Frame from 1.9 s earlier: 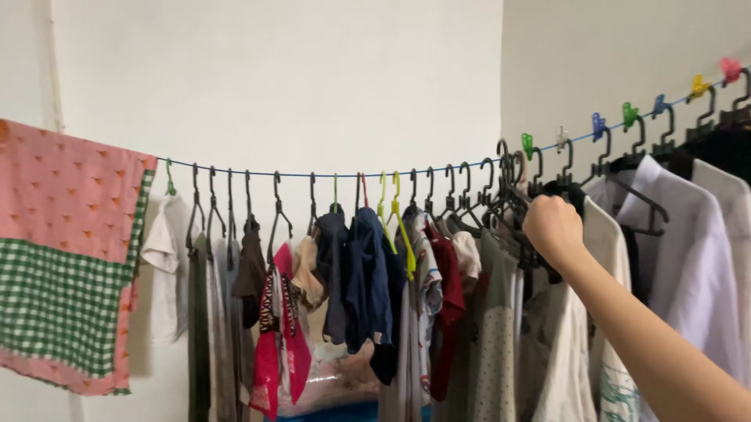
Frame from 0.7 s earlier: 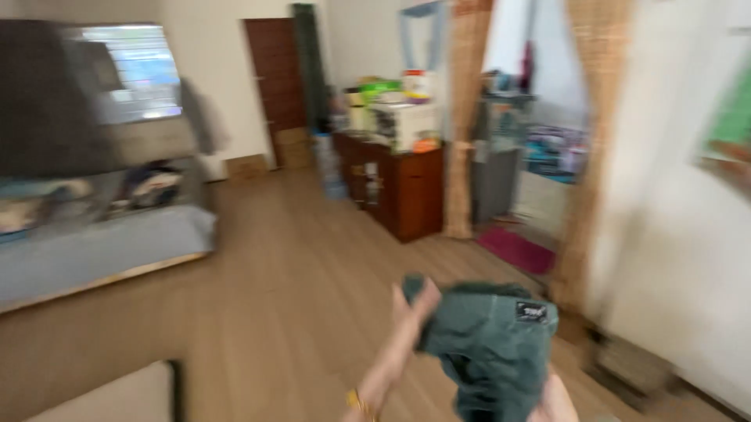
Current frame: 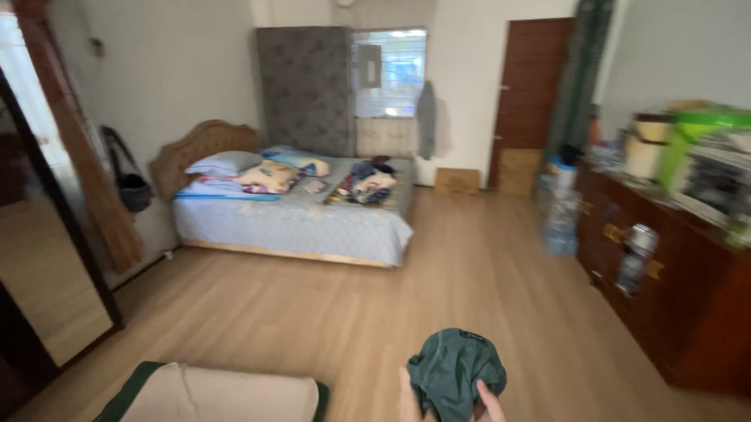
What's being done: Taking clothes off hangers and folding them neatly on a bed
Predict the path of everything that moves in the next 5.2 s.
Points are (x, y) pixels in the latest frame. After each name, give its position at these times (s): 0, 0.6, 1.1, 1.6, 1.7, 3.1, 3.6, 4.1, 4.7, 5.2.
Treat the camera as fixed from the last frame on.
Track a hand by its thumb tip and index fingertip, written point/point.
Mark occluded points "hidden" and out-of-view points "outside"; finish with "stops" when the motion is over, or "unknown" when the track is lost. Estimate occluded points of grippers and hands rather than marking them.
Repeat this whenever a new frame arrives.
dark green shorts: (455, 369) (419, 252) (386, 199) (381, 192) (381, 190) hidden hidden hidden hidden hidden
left hand: (426, 380)/(404, 359) (394, 263)/(385, 254) (369, 193)/(363, 198) (361, 186)/(355, 181) (360, 186)/(352, 182) unknown

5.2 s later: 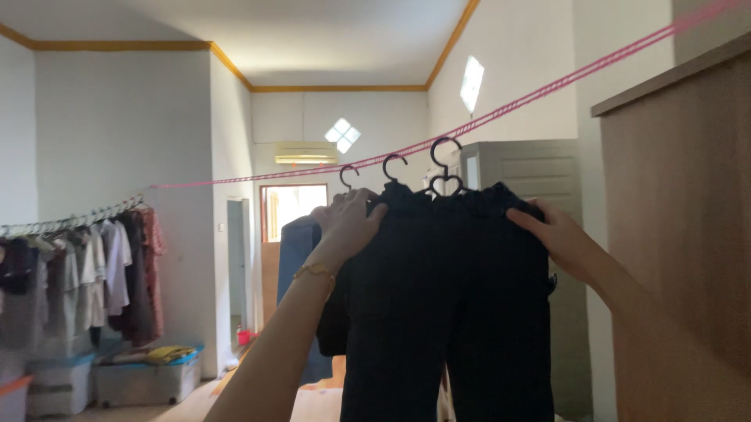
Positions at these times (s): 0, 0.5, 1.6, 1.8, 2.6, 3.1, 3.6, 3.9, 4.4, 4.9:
dark navy cargo pants: (448, 299) (386, 268) outside outside outside outside outside (240, 420) outside outside
black shorts: (334, 311) (334, 311) (334, 311) (334, 311) (334, 311) (386, 266) (345, 229) (285, 284) (328, 412) outside
purple heart hanger: (445, 185) (391, 137) outside outside (236, 389) (246, 360) (256, 331) (263, 314) (262, 410) outside
purple heart hanger: (393, 181) (393, 181) (393, 181) (393, 181) (393, 181) (391, 188) (349, 149) (279, 233) (258, 366) outside
left hand: (385, 207)/(372, 198) (329, 148)/(318, 146) outside outside outside/(181, 417) unknown
right hand: (499, 208)/(507, 208) (449, 162)/(454, 172) outside outside (474, 211)/(477, 206) (427, 212)/(432, 185) (395, 177)/(396, 183) (347, 263)/(351, 268) (346, 389)/(353, 388) outside

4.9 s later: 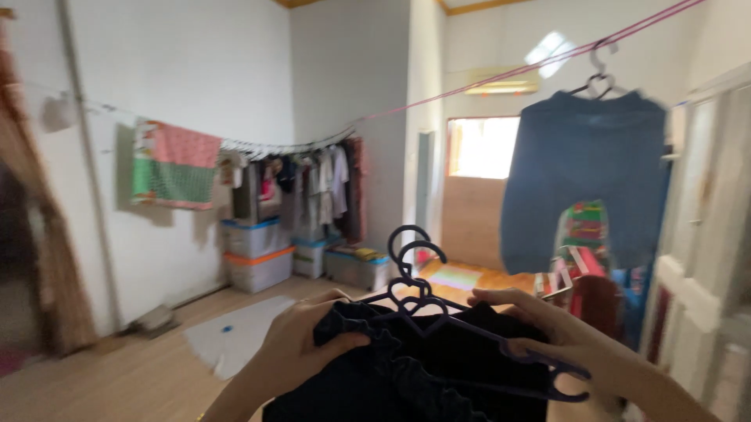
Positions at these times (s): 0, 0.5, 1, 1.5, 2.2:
dark navy cargo pants: (370, 381) outside outside hidden hidden
black shorts: (493, 352) (267, 394) outside outside hidden
purple heart hanger: (425, 314) (181, 376) outside hidden hidden
purple heart hanger: (407, 293) (170, 352) outside hidden hidden
left hand: (367, 338)/(358, 325) outside/(55, 418) outside unknown
right hand: (503, 343)/(476, 305) (310, 364)/(325, 362) outside outside unknown

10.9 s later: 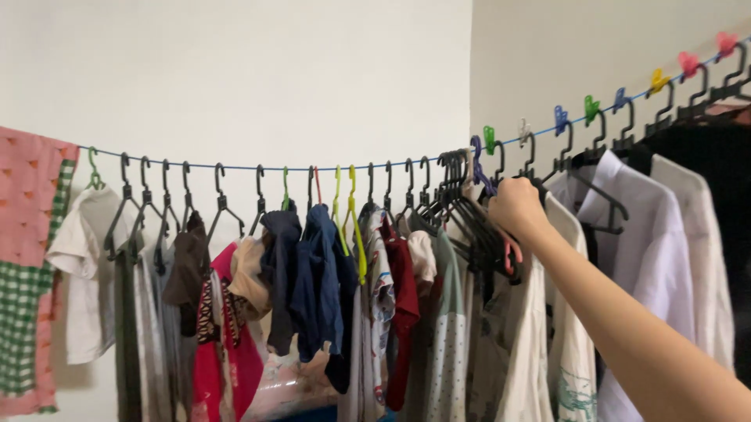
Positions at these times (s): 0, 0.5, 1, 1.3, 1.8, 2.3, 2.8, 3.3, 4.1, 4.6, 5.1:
purple heart hanger: (481, 178) (497, 193) hidden hidden hidden hidden hidden hidden hidden hidden hidden
purple heart hanger: (485, 182) (501, 195) hidden hidden hidden hidden hidden hidden hidden hidden hidden
right hand: (498, 197)/(505, 202) (492, 209)/(524, 227) outside unknown

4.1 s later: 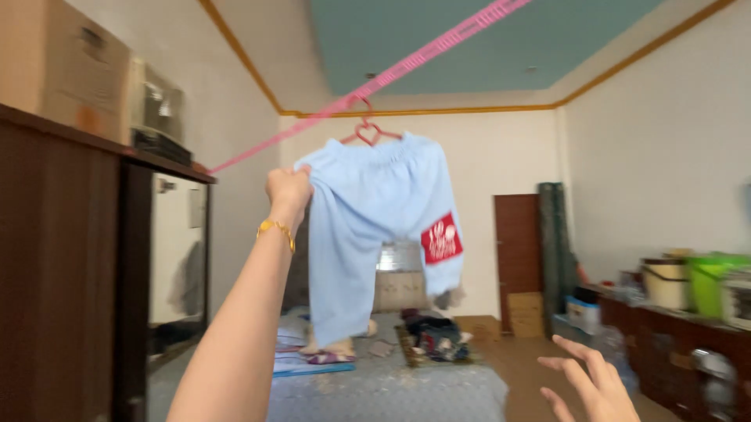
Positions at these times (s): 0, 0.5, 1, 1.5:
light blue pants with red patch: (378, 217) (458, 217) outside hidden
red heart hanger: (368, 132) (445, 140) outside hidden
left hand: (309, 168)/(305, 182) (389, 175)/(387, 178) outside unknown
right hand: (546, 391)/(542, 363) outside/(681, 410) outside unknown

